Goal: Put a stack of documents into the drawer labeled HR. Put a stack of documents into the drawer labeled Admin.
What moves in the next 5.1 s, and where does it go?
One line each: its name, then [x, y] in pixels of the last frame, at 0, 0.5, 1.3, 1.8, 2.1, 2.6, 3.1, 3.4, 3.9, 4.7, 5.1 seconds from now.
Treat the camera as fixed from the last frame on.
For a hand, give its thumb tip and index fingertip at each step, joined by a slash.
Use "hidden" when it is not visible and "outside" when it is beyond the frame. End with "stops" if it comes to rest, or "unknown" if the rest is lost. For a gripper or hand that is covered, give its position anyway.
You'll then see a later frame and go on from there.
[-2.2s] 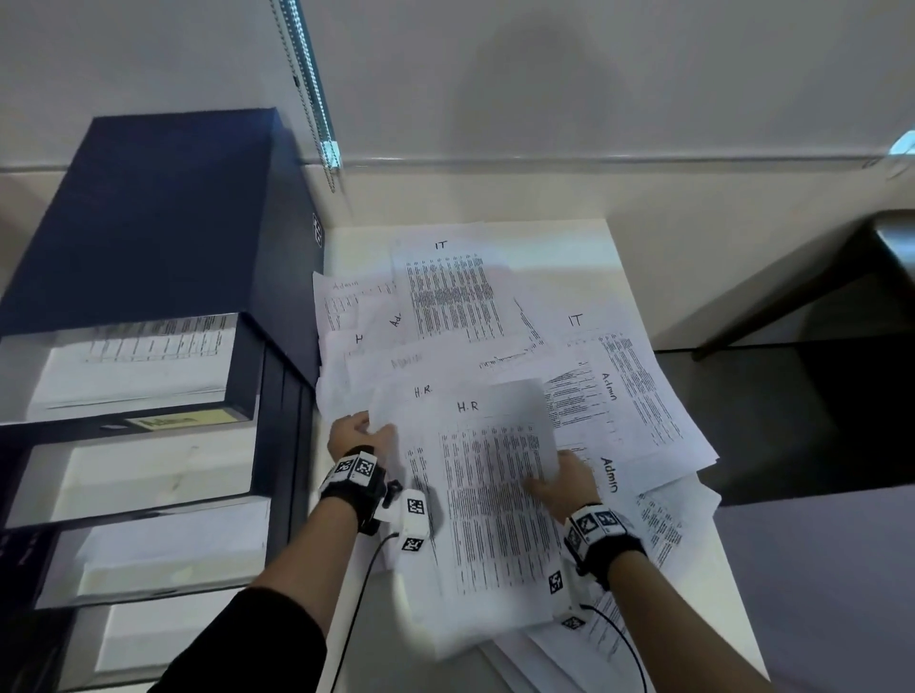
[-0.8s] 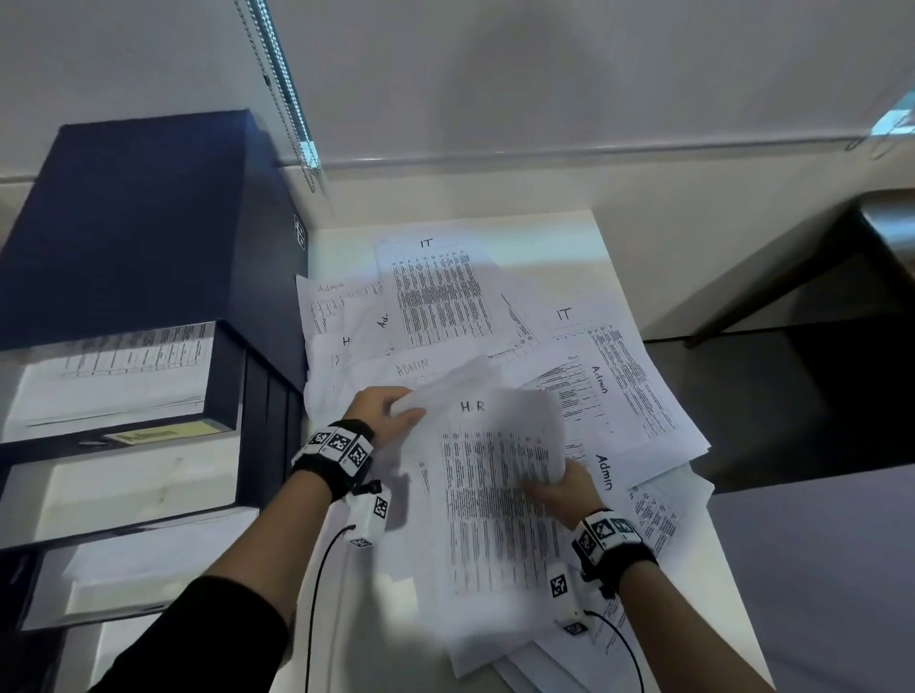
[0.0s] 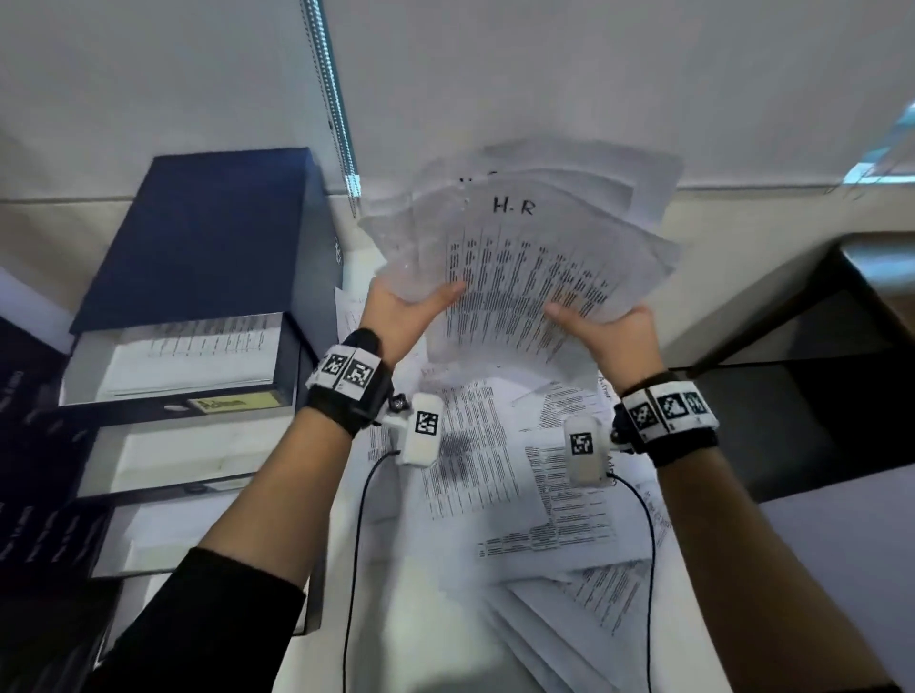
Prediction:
stack of printed sheets marked HR: [515, 279] [494, 377] [212, 516] [160, 567] [144, 530] [179, 473] [202, 447] stops
stack of printed sheets faintly marked Admin: [472, 450] [472, 450] [472, 450] [472, 450] [472, 450] [472, 450] [472, 450] [472, 450] [451, 442] [459, 493] [467, 475]
left hand: [461, 285]/[448, 265] [438, 375]/[429, 371] [106, 547]/[107, 506] [5, 646]/[18, 598] [21, 592]/[34, 560] [88, 525]/[83, 505] [140, 462]/[143, 450] [357, 468]/[365, 458] [415, 437]/[391, 431] [428, 452]/[430, 450] [464, 424]/[452, 414]
right hand: [551, 314]/[563, 294] [511, 401]/[520, 394] [215, 481]/[235, 458] [199, 543]/[233, 522] [187, 571]/[185, 574] [222, 531]/[232, 542] [281, 466]/[272, 462] [482, 459]/[495, 454] [497, 491]/[505, 444] [575, 412]/[575, 421] [498, 381]/[519, 399]

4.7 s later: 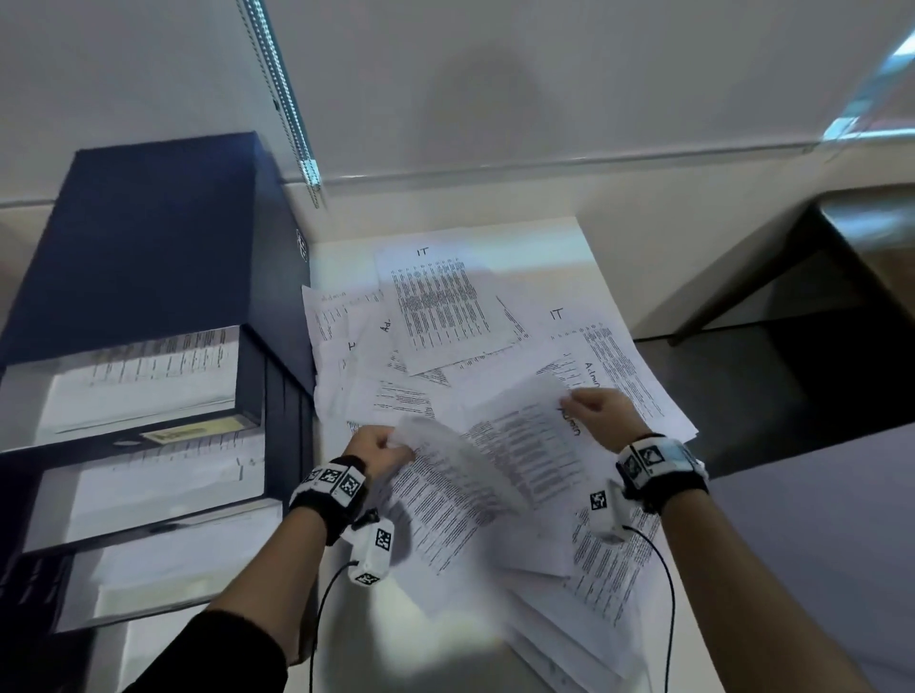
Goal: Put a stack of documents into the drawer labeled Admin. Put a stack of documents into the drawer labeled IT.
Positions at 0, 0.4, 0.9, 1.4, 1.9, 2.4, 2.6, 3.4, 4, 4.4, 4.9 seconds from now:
stack of printed sheets faintly marked Admin: [446, 500] [452, 486] [415, 429] [420, 416] [421, 443] [413, 399] [350, 324] outside outside [25, 431] [117, 387]
stack of printed sheets marked IT: [437, 300] [437, 300] [437, 300] [436, 294] [512, 421] [454, 452] stops
left hand: [410, 458]/[413, 455] [446, 427]/[432, 417] [354, 389]/[353, 405] [362, 395]/[356, 404] [366, 413]/[361, 422] [362, 372]/[373, 374] [254, 308]/[273, 294] outside outside outside [74, 424]/[69, 411]
right hand: [561, 403]/[561, 412] [478, 381]/[501, 401] [496, 369]/[504, 385] [489, 342]/[509, 327] [543, 498]/[545, 487] [450, 400]/[475, 373] [413, 373]/[414, 362] [145, 584]/[120, 559] [112, 482]/[136, 449] [142, 428]/[149, 424] [187, 391]/[197, 391]

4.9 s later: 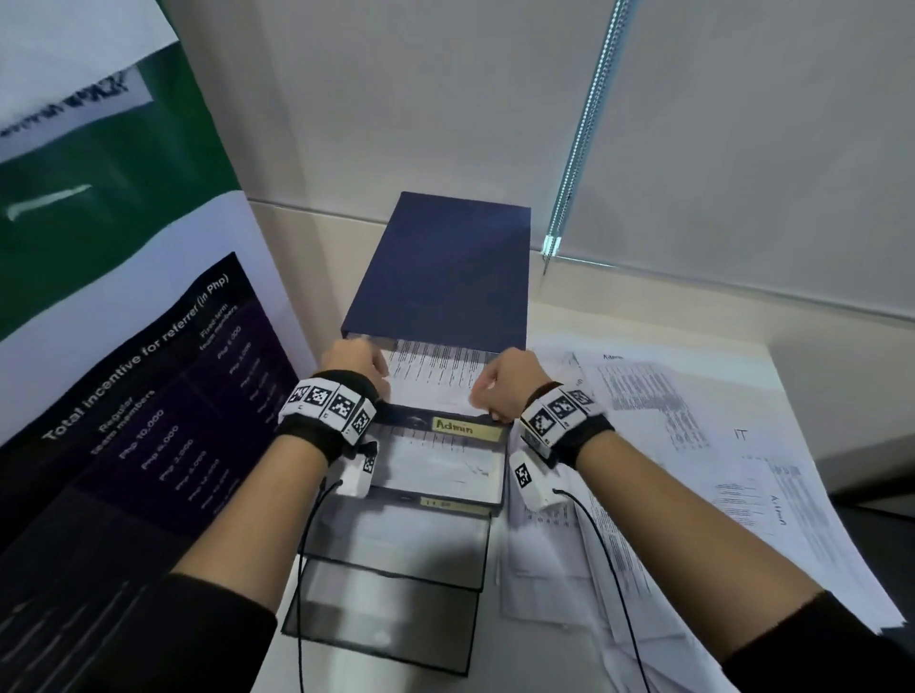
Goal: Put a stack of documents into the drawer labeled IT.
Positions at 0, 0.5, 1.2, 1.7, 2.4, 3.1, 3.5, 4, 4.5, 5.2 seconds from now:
stack of printed sheets faintly marked Admin: [433, 376] [472, 383] stops
stack of printed sheets marked IT: [654, 535] [654, 535] [619, 511] [663, 497] [638, 498] [659, 500] [699, 502] [677, 520] outside outside
left hand: [382, 392]/[386, 381] [517, 343]/[506, 350] [563, 489]/[551, 487] [582, 488]/[566, 486] [538, 447]/[525, 446] [609, 505]/[589, 477] [637, 487]/[608, 444] [614, 463]/[627, 455] [408, 684]/[392, 637] outside/[269, 673]
right hand: [476, 396]/[480, 398] [602, 403]/[598, 403] [677, 530]/[690, 538] [772, 543]/[766, 544] [717, 551]/[701, 529] [693, 510]/[687, 495] [736, 517]/[748, 483] [726, 527]/[728, 511] outside outside

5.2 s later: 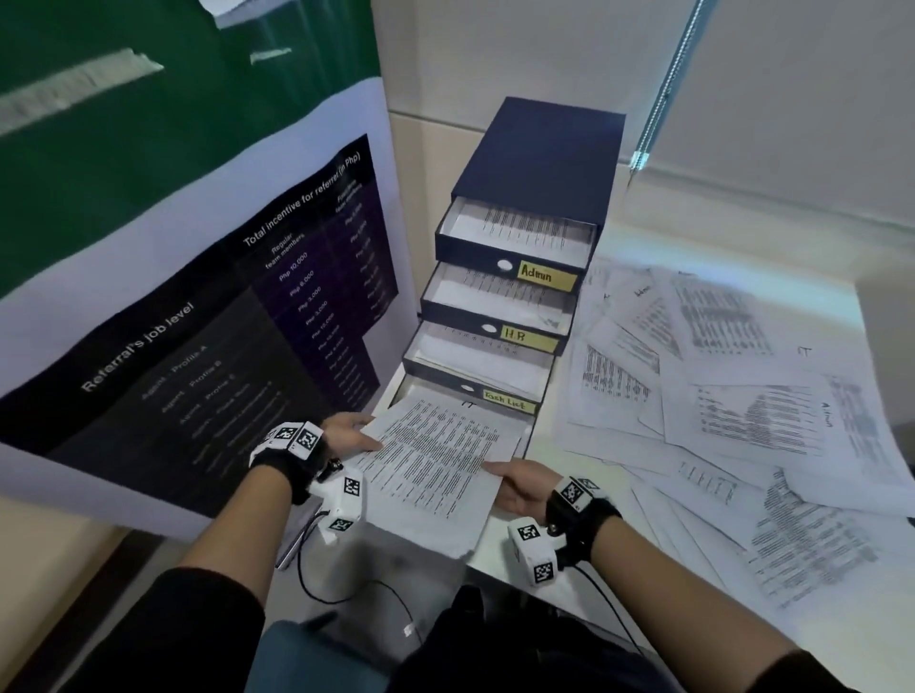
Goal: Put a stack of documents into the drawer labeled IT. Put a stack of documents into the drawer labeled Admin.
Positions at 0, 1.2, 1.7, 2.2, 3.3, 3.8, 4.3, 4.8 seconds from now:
stack of printed sheets marked IT: [433, 460] [452, 394] hidden hidden hidden hidden hidden hidden
stack of printed sheets marked Admin: [719, 317] [719, 317] [719, 317] [741, 323] [700, 403] [715, 413] [717, 429] [727, 394]
left hand: [376, 451]/[377, 431] [611, 397]/[615, 397] [681, 323]/[662, 311] [712, 314]/[682, 320] [636, 373]/[651, 380] [643, 319]/[607, 307] [647, 320]/[622, 308] [652, 338]/[633, 347]
right hand: [476, 471]/[489, 482] [656, 437]/[656, 434] [765, 370]/[802, 356] [778, 344]/[775, 355] [741, 396]/[747, 395] [760, 411]/[782, 406] [763, 430]/[767, 432] [785, 389]/[780, 401]

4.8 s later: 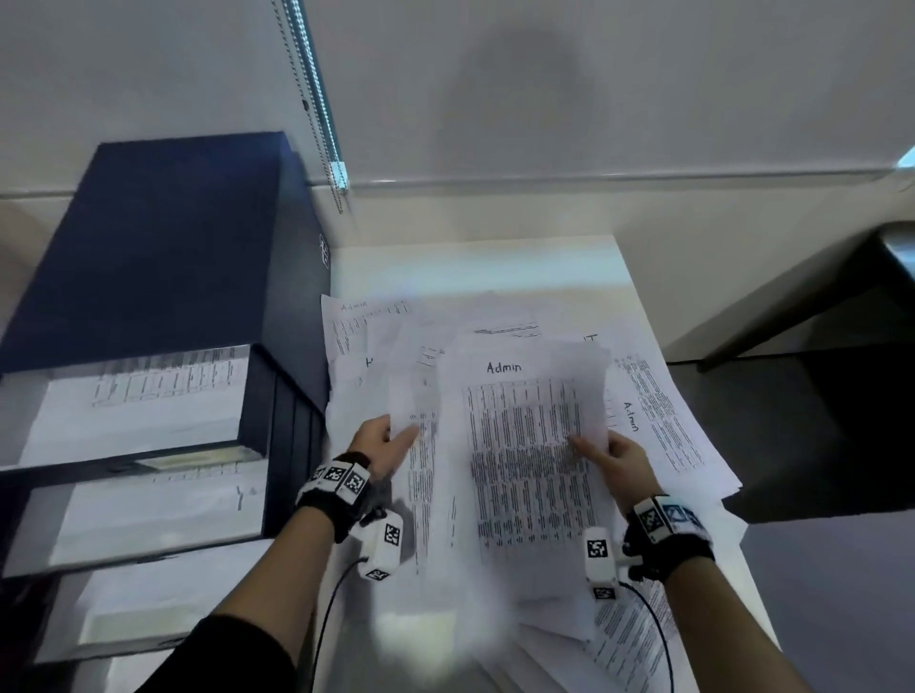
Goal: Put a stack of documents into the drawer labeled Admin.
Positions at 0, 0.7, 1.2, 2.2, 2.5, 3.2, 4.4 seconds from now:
stack of printed sheets marked Admin: [518, 464] [499, 400] [522, 393] [220, 475] [76, 546] [119, 420] [143, 401]
stack of printed sheets marked Admin: [596, 419] [596, 419] [596, 419] [596, 419] [596, 419] hidden [557, 448]
left hand: [420, 421]/[410, 430] [452, 411]/[433, 380] [466, 407]/[451, 376] [65, 570]/[88, 516] outside outside [468, 441]/[460, 405]
right hand: [570, 438]/[573, 444] [534, 432]/[537, 419] [545, 431]/[559, 406] [207, 514]/[254, 440] [91, 597]/[74, 554] [157, 469]/[151, 466] [591, 481]/[668, 460]

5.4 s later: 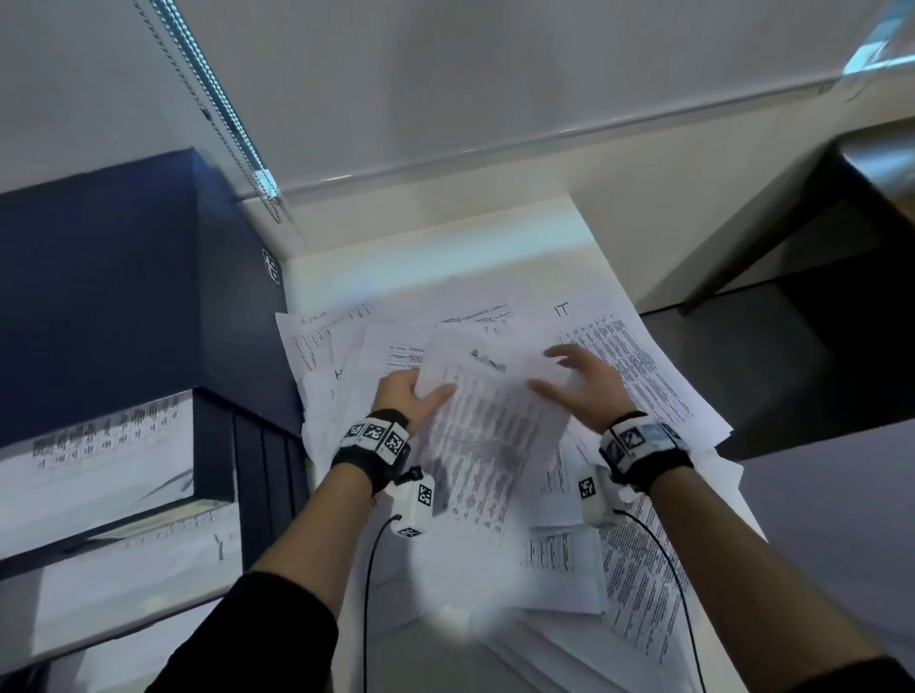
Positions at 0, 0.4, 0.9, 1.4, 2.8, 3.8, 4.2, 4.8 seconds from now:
stack of printed sheets marked Admin: [479, 443] [413, 487] [428, 459] [398, 434] [426, 540] outside outside outside
left hand: [451, 386]/[437, 389] [358, 433]/[353, 430] [410, 427]/[401, 414] [372, 365]/[357, 391] [401, 503]/[379, 445] [214, 519]/[234, 454] [294, 595]/[275, 536] [356, 521]/[343, 479]
right hand: [528, 385]/[547, 361] [518, 431]/[544, 410] [557, 338]/[522, 348] [499, 395]/[503, 349] [556, 310]/[552, 304] [460, 501]/[477, 520] [452, 553]/[457, 513] [534, 516]/[530, 504]

